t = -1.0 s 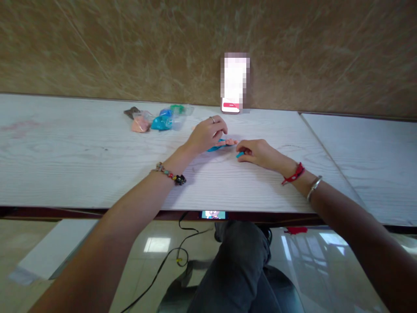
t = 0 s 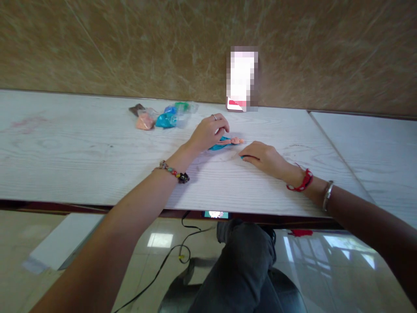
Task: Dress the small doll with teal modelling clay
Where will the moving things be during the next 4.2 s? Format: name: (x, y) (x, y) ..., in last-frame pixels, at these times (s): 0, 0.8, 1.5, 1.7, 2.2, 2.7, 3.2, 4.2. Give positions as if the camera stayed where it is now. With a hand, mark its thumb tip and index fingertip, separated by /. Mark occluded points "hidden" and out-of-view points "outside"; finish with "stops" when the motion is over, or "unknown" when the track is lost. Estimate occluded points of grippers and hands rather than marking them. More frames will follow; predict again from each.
small piece of teal modelling clay: (243, 157) hidden hidden hidden (257, 152) (258, 147) (259, 142) hidden
right hand: (243, 158)/(236, 157) (249, 156)/(243, 156) (253, 152)/(247, 154) (255, 149)/(249, 148) (257, 153)/(250, 149) (254, 150)/(249, 150) (258, 145)/(252, 145) (258, 148)/(252, 150)

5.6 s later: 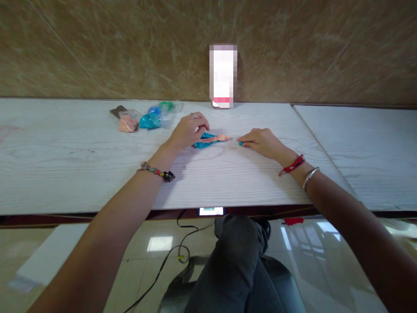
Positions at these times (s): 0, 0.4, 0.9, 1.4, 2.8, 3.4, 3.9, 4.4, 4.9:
right hand: (244, 146)/(237, 145) (241, 150)/(234, 148) (238, 150)/(233, 149) (238, 150)/(232, 150) (239, 155)/(236, 153) (240, 151)/(238, 150) (239, 144)/(234, 143) (235, 153)/(229, 140) (236, 160)/(230, 149)

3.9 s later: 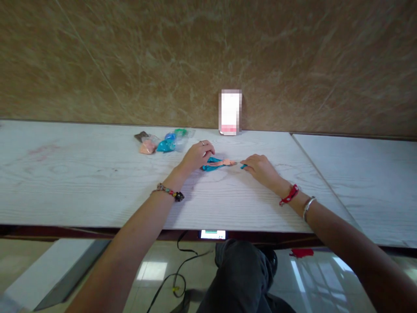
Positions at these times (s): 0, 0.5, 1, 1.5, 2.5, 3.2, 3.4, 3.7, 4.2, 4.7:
small piece of teal modelling clay: (244, 166) (238, 166) (240, 170) (241, 173) (244, 170) (240, 171) (241, 173) (240, 175) (245, 176) (249, 177)
left hand: (209, 152)/(214, 156) (208, 151)/(213, 155) (207, 151)/(212, 155) (205, 151)/(211, 154) (206, 151)/(212, 155) (222, 158)/(224, 161) (221, 158)/(223, 161) (218, 156)/(222, 160) stops
right hand: (243, 167)/(238, 166) (239, 176)/(234, 163) (240, 183)/(235, 172) (243, 183)/(238, 174) (247, 171)/(240, 165) (244, 181)/(239, 169) (244, 182)/(239, 171) (244, 184)/(239, 172) (236, 185)/(233, 172) (232, 190)/(228, 176)

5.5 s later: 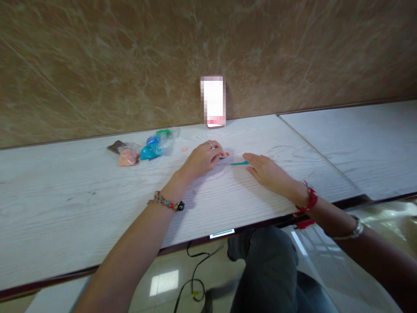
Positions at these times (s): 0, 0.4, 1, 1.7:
left hand: (221, 155)/(227, 156) (218, 153)/(221, 155) (212, 151)/(218, 155) (220, 159)/(230, 159)
right hand: (247, 168)/(240, 158) (243, 170)/(236, 160) (234, 170)/(228, 165) (235, 169)/(226, 168)

